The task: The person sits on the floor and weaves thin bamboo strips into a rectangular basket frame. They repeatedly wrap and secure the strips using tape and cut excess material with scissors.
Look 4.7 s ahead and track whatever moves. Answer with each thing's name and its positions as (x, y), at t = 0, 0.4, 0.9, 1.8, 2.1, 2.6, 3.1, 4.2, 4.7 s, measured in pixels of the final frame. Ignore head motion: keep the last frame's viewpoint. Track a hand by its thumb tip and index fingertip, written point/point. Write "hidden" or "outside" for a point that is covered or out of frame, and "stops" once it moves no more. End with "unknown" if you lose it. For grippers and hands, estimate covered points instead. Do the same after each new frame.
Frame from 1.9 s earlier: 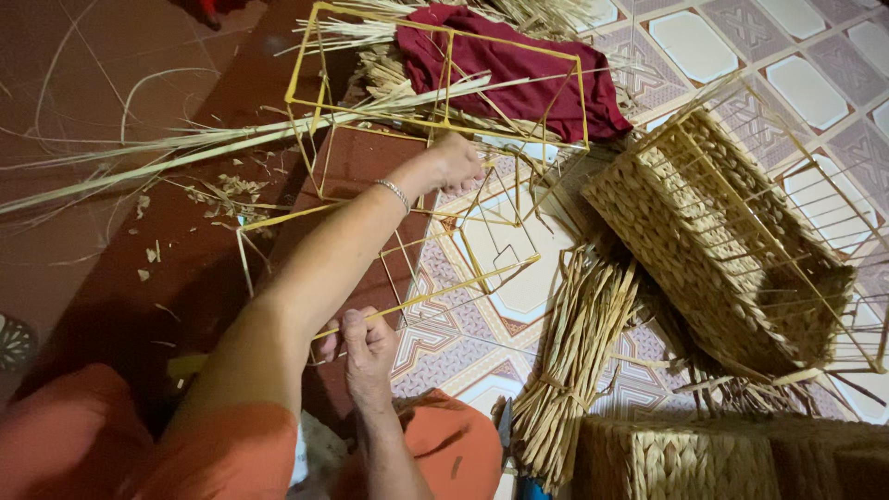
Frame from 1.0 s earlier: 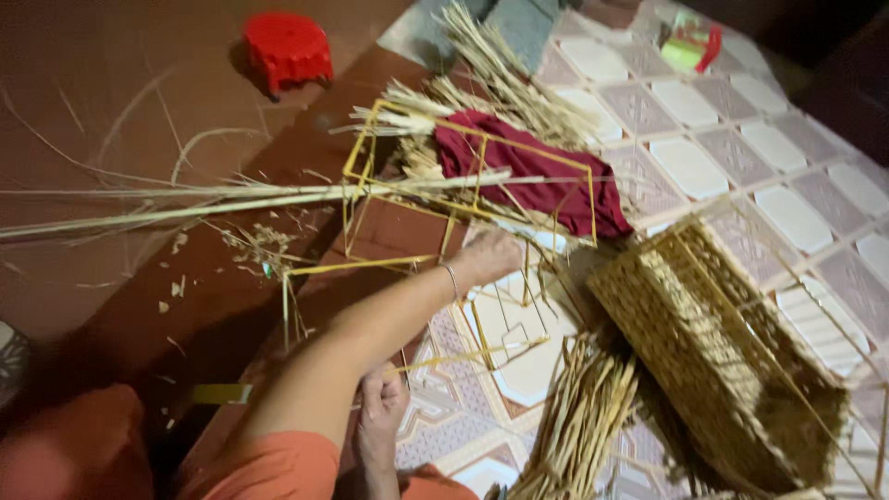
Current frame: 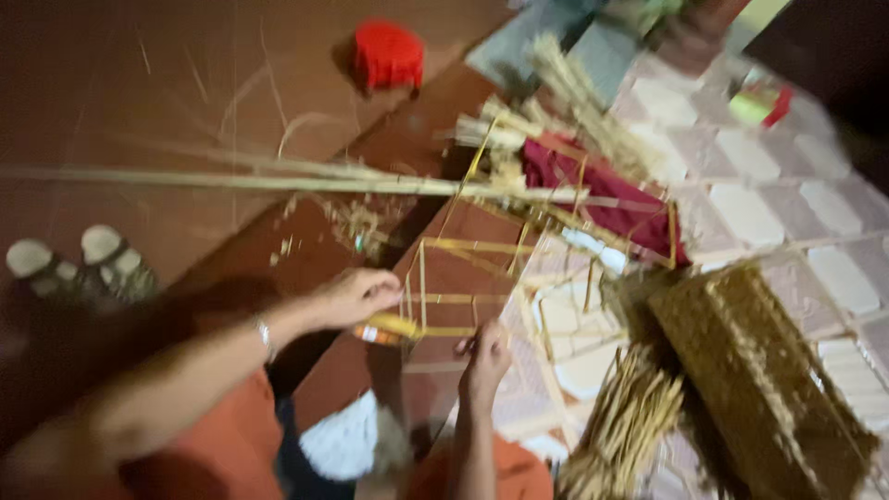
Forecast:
rectangular wire basket frame with yellow tape: (503, 294) (505, 297) (505, 296) (490, 273) (498, 290) (509, 302) (511, 296) (512, 291) (526, 297)
roll of yellow tape: (386, 329) (387, 336) (387, 342) (447, 265) (551, 317) (532, 339) (421, 263) (385, 260) hidden
left hand: (396, 299)/(395, 291) (380, 338)/(372, 334) (398, 320)/(385, 343) (445, 260)/(442, 280) (540, 291)/(555, 308) (529, 309)/(523, 322) (445, 249)/(429, 256) (437, 278)/(434, 271) (452, 307)/(449, 308)
right hand: (491, 326)/(478, 340) (499, 330)/(480, 354) (426, 318)/(434, 317) (530, 251)/(531, 257) (602, 312)/(596, 316) (584, 357)/(577, 361) (589, 350)/(583, 354) (615, 344)/(601, 345) (531, 318)/(540, 312)

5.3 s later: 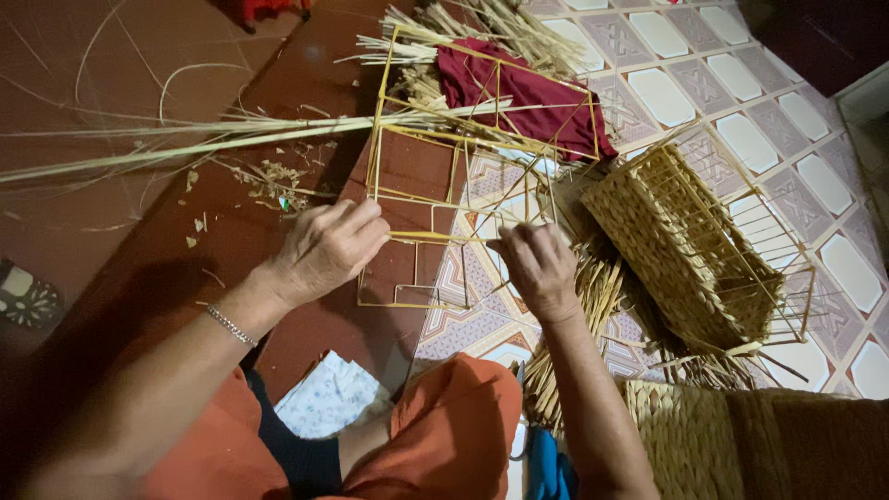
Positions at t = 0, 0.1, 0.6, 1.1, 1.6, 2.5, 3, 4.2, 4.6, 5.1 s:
left hand: (378, 235)/(368, 238) (383, 236)/(372, 236) (387, 243)/(392, 234) (387, 243)/(392, 236) (399, 250)/(394, 241) (401, 250)/(396, 244) (403, 252)/(402, 245) (373, 257)/(374, 250) (385, 247)/(382, 244) (394, 247)/(391, 244)
right hand: (492, 239)/(501, 230) (496, 242)/(508, 234) (539, 232)/(551, 230) (532, 240)/(554, 223) (568, 235)/(552, 235) (470, 236)/(467, 236) (475, 244)/(476, 229) (515, 258)/(511, 256) (529, 245)/(529, 237) (537, 237)/(530, 242)

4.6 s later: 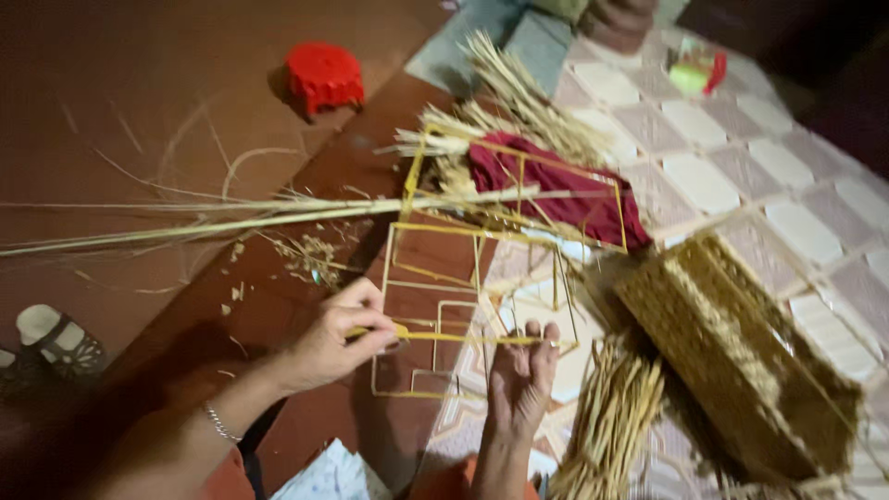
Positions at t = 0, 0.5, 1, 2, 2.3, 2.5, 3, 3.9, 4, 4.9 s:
rectangular wire basket frame with yellow tape: (475, 306) (478, 305) (478, 305) (483, 306) (487, 311) (486, 307) (485, 310) (475, 303) (472, 303) (456, 299)
roll of yellow tape: (372, 332) (376, 332) hidden hidden hidden hidden hidden hidden hidden (342, 339)
left hand: (393, 340)/(391, 336) (403, 341)/(401, 336) (409, 348)/(399, 348) (410, 362)/(398, 359) (414, 367)/(403, 364) (418, 358)/(403, 358) (415, 366)/(406, 361) (388, 317)/(384, 315) (392, 321)/(386, 318) (348, 300)/(354, 298)
right hand: (550, 344)/(551, 335) (560, 335)/(552, 339) (574, 335)/(556, 337) (583, 331)/(579, 317) (601, 339)/(589, 331) (596, 337)/(576, 323) (565, 331)/(551, 324) (557, 335)/(537, 347) (550, 340)/(528, 355) (395, 320)/(400, 324)

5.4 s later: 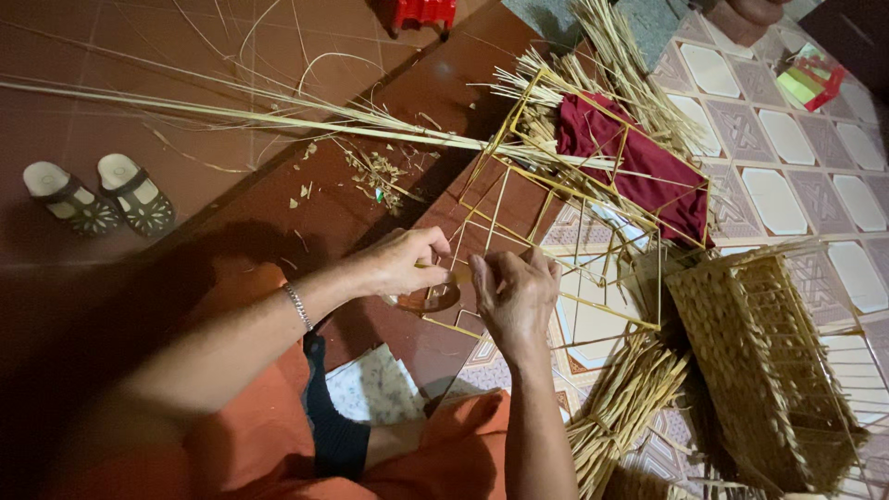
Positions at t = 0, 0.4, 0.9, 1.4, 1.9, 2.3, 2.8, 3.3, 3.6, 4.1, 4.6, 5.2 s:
rectangular wire basket frame with yellow tape: (549, 264) (550, 275) (481, 283) (474, 280) (493, 278) (496, 271) (499, 270) (498, 272) (499, 277) (495, 274) (492, 277) (519, 279)
roll of yellow tape: (424, 289) (491, 260) (531, 346) (482, 330) (391, 280) (366, 273) (341, 262) (349, 262) hidden hidden hidden hidden
left hand: (441, 274)/(439, 259) (482, 264)/(468, 270) (516, 338)/(526, 334) (500, 328)/(487, 329) (408, 261)/(399, 273) (392, 269)/(364, 265) (389, 269)/(350, 238) (387, 269)/(343, 250) (381, 269)/(390, 269) (390, 272)/(384, 275) (392, 275)/(385, 273) (427, 292)/(412, 293)
right hand: (472, 259)/(484, 267) (585, 242)/(582, 248) (601, 356)/(596, 354) (578, 356)/(571, 362) (591, 350)/(585, 355) (598, 347)/(586, 360) (599, 345)/(586, 362) (596, 346)/(585, 360) (594, 350)/(606, 352) (494, 311)/(504, 315) (578, 351)/(588, 356) (551, 317)/(555, 310)

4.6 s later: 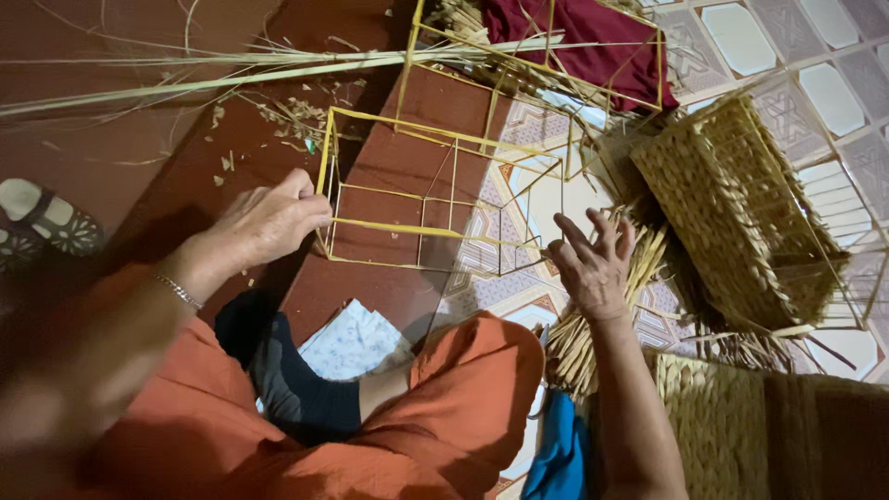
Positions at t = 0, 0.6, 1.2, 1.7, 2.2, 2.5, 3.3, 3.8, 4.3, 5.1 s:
rectangular wire basket frame with yellow tape: (438, 194) (465, 188) (464, 186) (469, 177) (463, 178) (464, 177) (464, 176) (459, 181) (450, 185) (449, 193)
roll of yellow tape: hidden hidden hidden (335, 261) (331, 261) hidden hidden (323, 222) (307, 224) (299, 233)
left hand: (328, 221)/(322, 221) (370, 228)/(356, 235) (424, 240)/(423, 231) (440, 217)/(439, 228) (438, 217)/(429, 232) (431, 215)/(426, 218) (443, 216)/(439, 222) (451, 217)/(447, 223) (443, 225)/(437, 226) (449, 229)/(449, 232)
right hand: (547, 246)/(558, 248) (512, 220)/(513, 210) (474, 221)/(479, 215) (483, 214)/(479, 208) (476, 206)/(474, 200) (473, 207)/(470, 217) (493, 207)/(484, 212) (488, 215)/(476, 218) (538, 225)/(516, 212) (579, 236)/(566, 229)

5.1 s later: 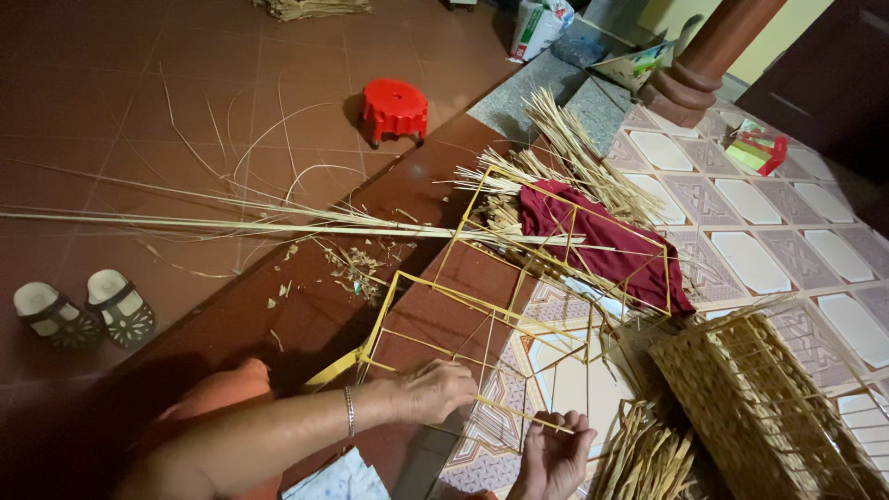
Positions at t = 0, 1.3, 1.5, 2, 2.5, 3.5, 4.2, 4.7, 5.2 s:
rectangular wire basket frame with yellow tape: (475, 361) (504, 365) (512, 366) (525, 367) (530, 365) (534, 361) (525, 373) stops
roll of yellow tape: (331, 372) (354, 402) (371, 424) (393, 416) (394, 428) hidden (388, 434) (383, 438) (380, 442)
left hand: (470, 398)/(469, 401) (439, 382)/(435, 386) (452, 394)/(442, 398) (451, 384)/(444, 382) (440, 401)/(435, 392) (444, 386)/(439, 386) (436, 405)/(435, 407) (435, 405)/(426, 407) (449, 405)/(434, 400)
right hand: (600, 432)/(587, 421) (538, 392)/(514, 376) (540, 393)/(520, 376) (499, 391)/(499, 382) (493, 391)/(488, 382) (477, 379)/(465, 382) (517, 401)/(499, 401) (564, 425)/(567, 410) (555, 411)/(543, 405)

